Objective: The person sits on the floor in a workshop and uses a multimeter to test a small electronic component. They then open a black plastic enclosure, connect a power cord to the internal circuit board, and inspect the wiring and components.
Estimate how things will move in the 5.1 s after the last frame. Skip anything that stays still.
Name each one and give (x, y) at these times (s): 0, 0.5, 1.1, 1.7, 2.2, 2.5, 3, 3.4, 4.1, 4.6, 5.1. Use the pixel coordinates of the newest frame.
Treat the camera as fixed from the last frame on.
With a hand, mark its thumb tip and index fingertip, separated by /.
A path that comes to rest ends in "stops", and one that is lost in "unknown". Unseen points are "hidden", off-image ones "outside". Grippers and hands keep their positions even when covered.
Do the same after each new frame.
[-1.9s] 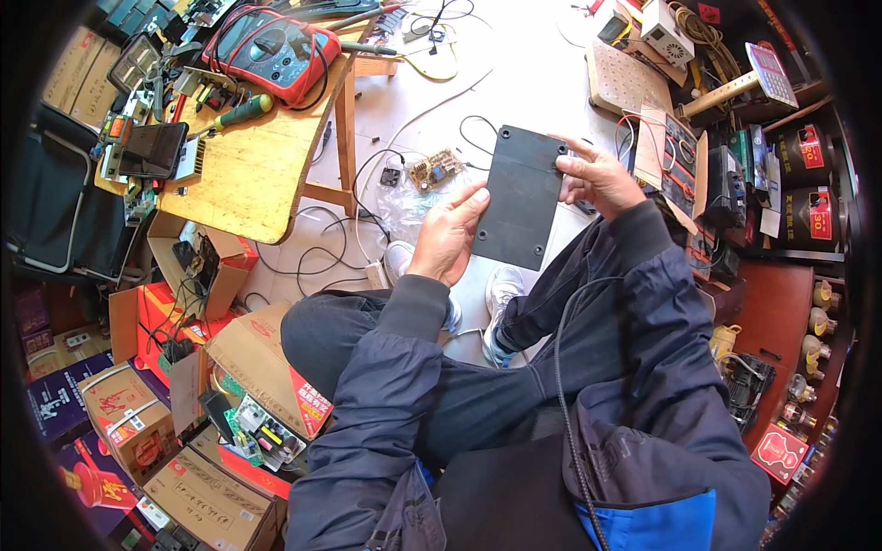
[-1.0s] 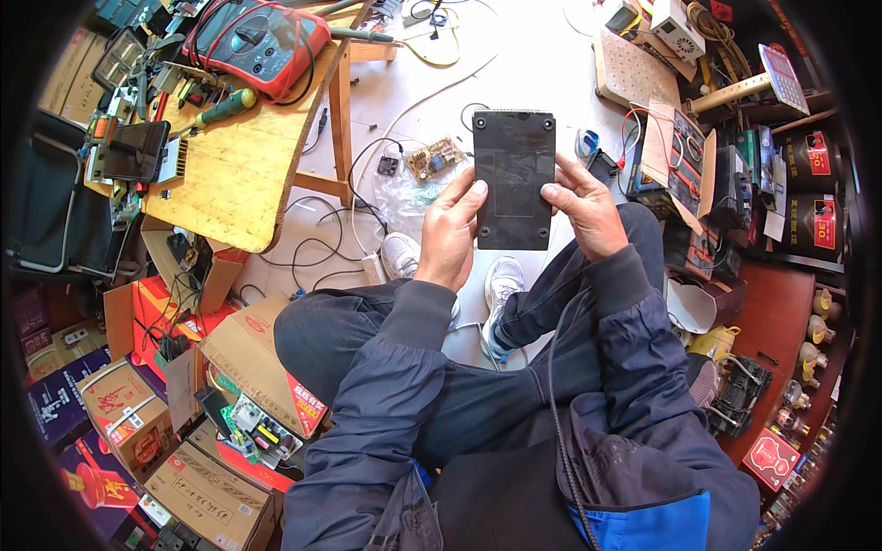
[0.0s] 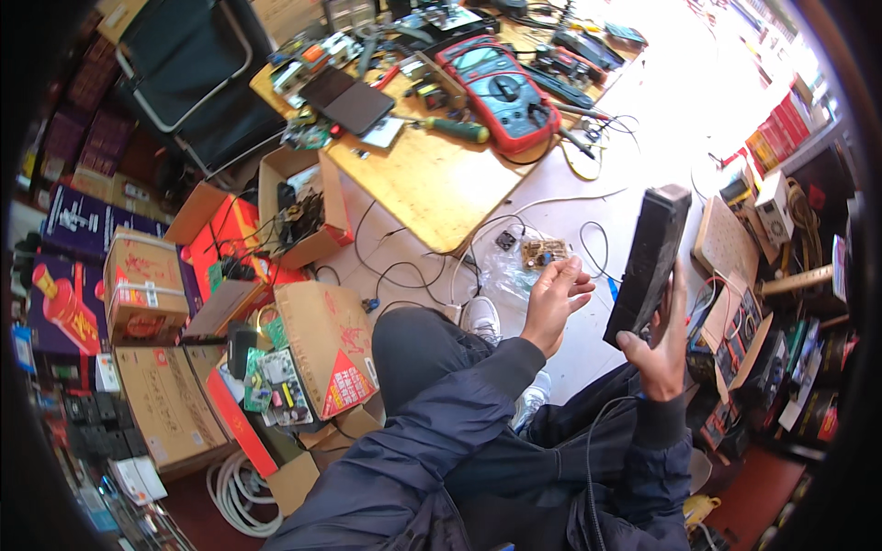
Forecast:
black plastic enclosure: (648, 267) (429, 181) (461, 187) stops
black power cord with plug: (471, 252) (471, 252) (471, 252) (471, 252) (455, 362) (440, 376) (424, 376) (438, 368) (590, 286) (558, 288) (555, 289)
white power strip: (452, 314) (452, 314) (452, 314) (452, 314) (452, 314) (452, 314) (452, 314) (452, 314) (452, 314) (451, 324) (472, 320)
left hand: (571, 261)/(580, 267) (568, 281)/(573, 283) (423, 373)/(423, 369) (428, 377)/(423, 374) (416, 366)/(413, 362) (407, 380)/(403, 365) (387, 372)/(388, 345) (387, 368)/(388, 338) (436, 354)/(444, 349) (458, 333)/(433, 326) (482, 333)/(467, 326)
right hand: (624, 337)/(672, 254) (479, 222)/(475, 132) (546, 304)/(540, 286) (547, 289)/(542, 282) (535, 287)/(529, 281) (541, 289)/(536, 283) (550, 301)/(543, 290) (500, 340)/(499, 333) (630, 312)/(631, 308) (622, 359)/(624, 354) (612, 368)/(612, 363)

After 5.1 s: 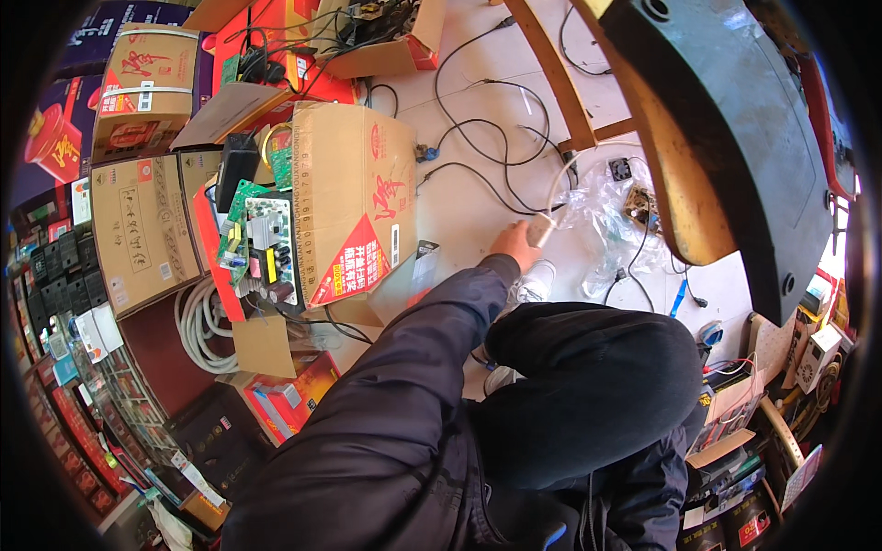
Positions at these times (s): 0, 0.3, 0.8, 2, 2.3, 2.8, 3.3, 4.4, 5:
black power cord with plug: (637, 255) (636, 256) (637, 257) (643, 328) (646, 292) (641, 292) (639, 266) stops
white power strip: (537, 231) (574, 261) (583, 261) stops
small blue-taped component with black cord: (426, 153) (426, 153) (426, 153) (331, 361) (312, 449) hidden outside (712, 451) (706, 405)
left hand: (537, 249)/(525, 230) (572, 280)/(565, 255) (472, 170)/(458, 153) (327, 245)/(344, 249) (353, 252)/(365, 269) outside/(599, 550) (737, 474)/(732, 459) (711, 385)/(712, 386) (712, 337)/(710, 338)
right hand: (634, 374)/(637, 368) (635, 379)/(637, 373) (637, 385)/(640, 376) (631, 357)/(641, 339) (647, 371)/(658, 350) (662, 436)/(676, 413) (679, 529)/(713, 508) (709, 422)/(715, 409) unknown

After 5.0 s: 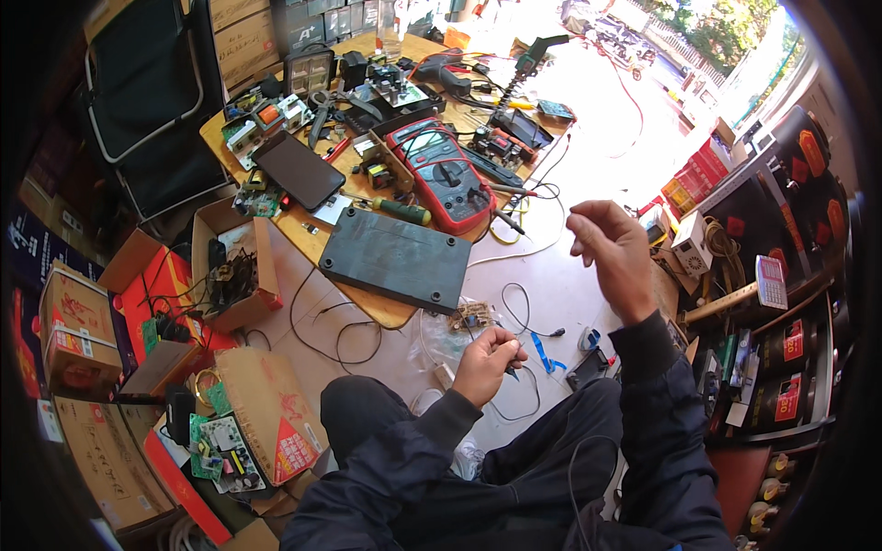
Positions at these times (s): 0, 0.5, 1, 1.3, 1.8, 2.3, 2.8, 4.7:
small blue-taped component with black cord: (510, 368) (508, 361) (512, 356) (505, 359) (494, 362) (481, 353) (514, 388) (492, 345)
red multimeter: (440, 174) (440, 174) (431, 166) (482, 132) (640, 357) (584, 400) (642, 370) (517, 306)
red-tipped test probe: (510, 189) (510, 189) (516, 245) (518, 278) (520, 329) hidden hidden (725, 528)
black-tipped test probe: (507, 220) (507, 220) (521, 260) (529, 283) (539, 320) hidden hidden (720, 534)
left hand: (513, 342)/(515, 343) (508, 334)/(511, 337) (511, 332)/(513, 334) (507, 329)/(510, 331) (508, 333)/(521, 326) (488, 324)/(493, 321) (533, 365)/(539, 365) (499, 313)/(504, 305)
right hand: (574, 220)/(572, 216) (553, 216)/(552, 214) (432, 199)/(470, 156) (488, 159)/(533, 119) (644, 387)/(664, 339) (581, 395)/(589, 395) (645, 388)/(655, 346) (759, 498)/(748, 507)

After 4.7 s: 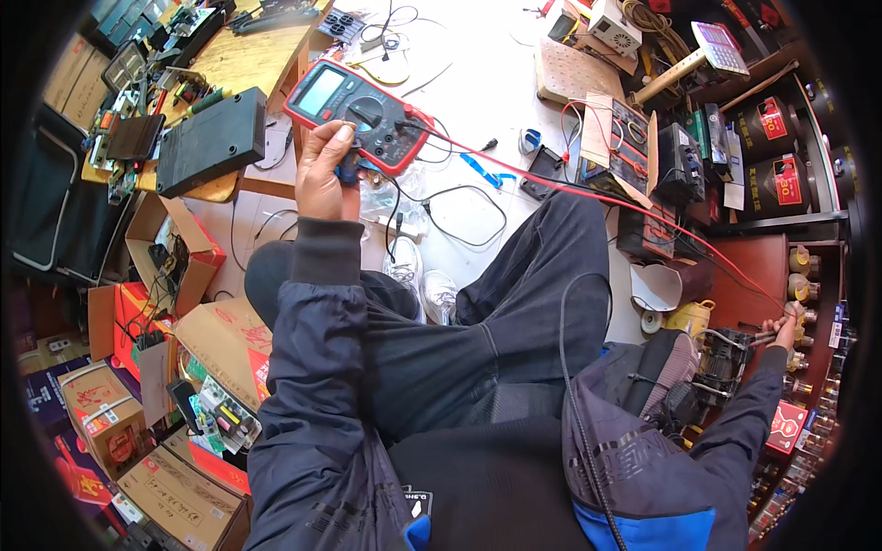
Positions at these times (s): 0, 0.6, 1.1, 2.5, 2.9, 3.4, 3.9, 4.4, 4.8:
small blue-taped component with black cord: (350, 168) hidden hidden (423, 195) (381, 162) (380, 151) (375, 159) (407, 185) (427, 210)
red multimeter: (358, 117) (479, 147) (453, 130) (463, 157) (475, 202) (459, 198) (463, 189) stops
red-tipped test probe: (765, 335) hidden hidden (515, 189) (534, 195) (556, 202) (577, 209) (602, 223) (522, 171)
black-tipped test probe: (762, 342) hidden hidden (512, 195) (530, 199) (552, 204) (571, 208) (595, 219) (518, 179)
left hand: (338, 132)/(340, 122) (460, 171)/(464, 169) (446, 160)/(447, 158) (432, 171)/(435, 170) (375, 133)/(379, 133) (364, 126)/(372, 125) (366, 127)/(371, 127) (402, 149)/(404, 149) (428, 175)/(431, 171)
right hand: (792, 298)/(783, 308) (493, 140)/(485, 132) (467, 158)/(481, 147) (490, 162)/(484, 161) (479, 205)/(482, 210) (470, 204)/(476, 200) (570, 160)/(560, 168) (636, 150)/(599, 146) (485, 185)/(472, 179)

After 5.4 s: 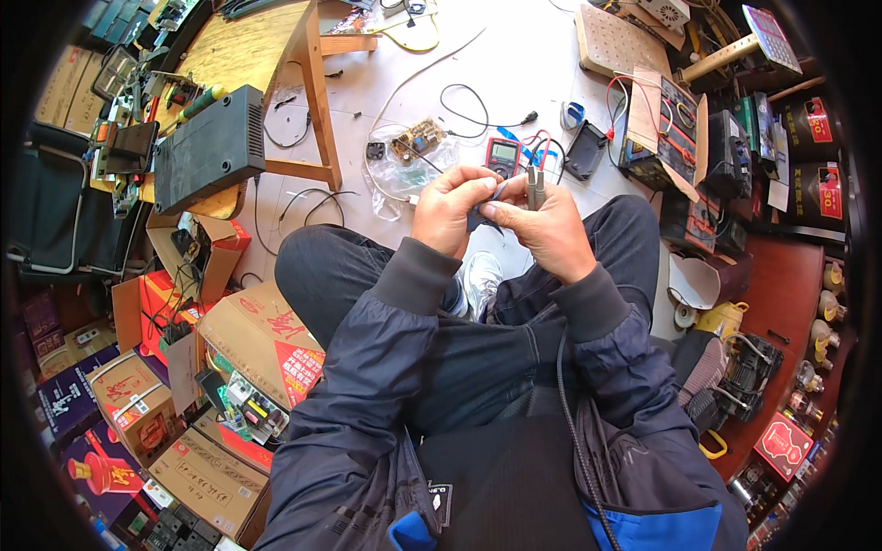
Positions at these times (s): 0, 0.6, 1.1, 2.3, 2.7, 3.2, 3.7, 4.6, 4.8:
small blue-taped component with black cord: (478, 215) (477, 213) (480, 217) (397, 201) (381, 194) (402, 185) (440, 223) (419, 225) (420, 223)
red-tipped test probe: (540, 189) (615, 216) (563, 217) (472, 204) (468, 187) (462, 164) (513, 169) (574, 184) (573, 183)
black-tipped test probe: (532, 189) (611, 204) (560, 185) (468, 143) (450, 157) (453, 147) (537, 210) (509, 243) (510, 240)
left hand: (485, 183)/(493, 176) (481, 178)/(486, 174) (492, 186)/(495, 179) (380, 159)/(387, 156) (408, 178)/(406, 173) (394, 164)/(397, 163) (446, 188)/(457, 184) (416, 204)/(429, 197) (418, 201)/(431, 195)
right hand: (489, 203)/(495, 202) (652, 160)/(608, 177) (586, 184)/(556, 170) (469, 223)/(459, 215) (451, 216)/(442, 206) (451, 174)/(456, 169) (491, 180)/(481, 174) (587, 161)/(559, 175) (579, 165)/(556, 174)

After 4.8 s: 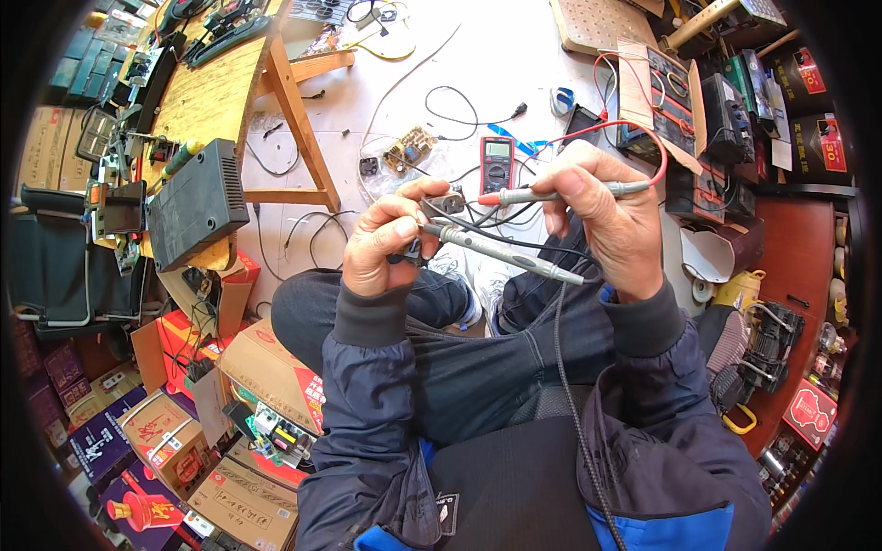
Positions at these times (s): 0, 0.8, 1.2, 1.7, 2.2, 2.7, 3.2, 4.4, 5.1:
small blue-taped component with black cord: (409, 249) (420, 248) (419, 241) (421, 237) (418, 238) (418, 238) (420, 236) (422, 237) (433, 244)
red-tipped test probe: (558, 193) (611, 159) (632, 146) (602, 193) (625, 201) (602, 209) (600, 202) (514, 176) (526, 209)
black-tipped test probe: (503, 255) (517, 251) (516, 238) (500, 196) (511, 204) (501, 211) (493, 202) (496, 202) (480, 211)
left hand: (405, 228)/(416, 219) (421, 225)/(431, 219) (418, 216)/(430, 208) (415, 194)/(427, 195) (405, 200)/(419, 205) (403, 200)/(424, 204) (413, 200)/(423, 200) (425, 204)/(427, 204) (439, 212)/(441, 212)

